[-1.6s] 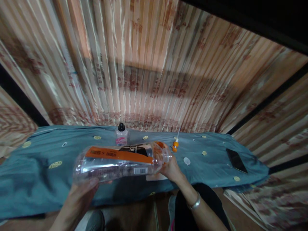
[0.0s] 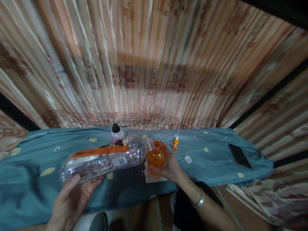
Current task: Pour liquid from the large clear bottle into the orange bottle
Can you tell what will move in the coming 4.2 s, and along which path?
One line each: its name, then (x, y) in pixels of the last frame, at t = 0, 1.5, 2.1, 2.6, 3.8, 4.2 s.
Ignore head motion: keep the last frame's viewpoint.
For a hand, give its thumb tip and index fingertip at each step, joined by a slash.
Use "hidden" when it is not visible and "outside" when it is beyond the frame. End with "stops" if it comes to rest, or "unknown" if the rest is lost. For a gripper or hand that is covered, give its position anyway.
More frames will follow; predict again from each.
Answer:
large clear bottle with orange label: (105, 160) (92, 167) (95, 166) stops
left hand: (88, 173)/(86, 157) (71, 187)/(72, 167) (76, 186)/(68, 159) (79, 183)/(71, 160) (76, 183)/(68, 164) (84, 182)/(72, 161)

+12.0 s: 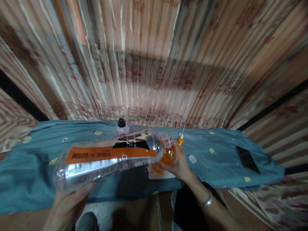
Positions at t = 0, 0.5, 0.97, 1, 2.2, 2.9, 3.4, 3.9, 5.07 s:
large clear bottle with orange label: (113, 158) (118, 160) (119, 164) stops
left hand: (96, 175)/(82, 148) (105, 177)/(87, 149) (103, 182)/(87, 160) (103, 183)/(87, 160) (108, 183)/(85, 153) (110, 181)/(87, 152) (102, 184)/(80, 155) (103, 183)/(82, 155) (106, 182)/(84, 155)
right hand: (158, 161)/(166, 140) (161, 159)/(168, 139) (162, 160)/(168, 139) (162, 160)/(168, 139) (164, 157)/(170, 137) (160, 160)/(169, 137) stops

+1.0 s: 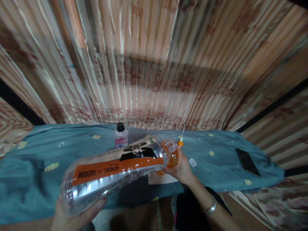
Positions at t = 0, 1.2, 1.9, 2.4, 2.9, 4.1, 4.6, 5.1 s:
left hand: (101, 191)/(85, 167) (106, 191)/(82, 160) (108, 190)/(84, 160) (100, 193)/(77, 163) (101, 192)/(78, 163) (104, 191)/(82, 162) (101, 192)/(83, 161) unknown
right hand: (162, 164)/(168, 143) (164, 162)/(169, 140) (160, 165)/(169, 141) (159, 165)/(168, 141) (159, 165)/(169, 140) (159, 164)/(169, 140) (162, 165)/(169, 140) (168, 160)/(169, 140)

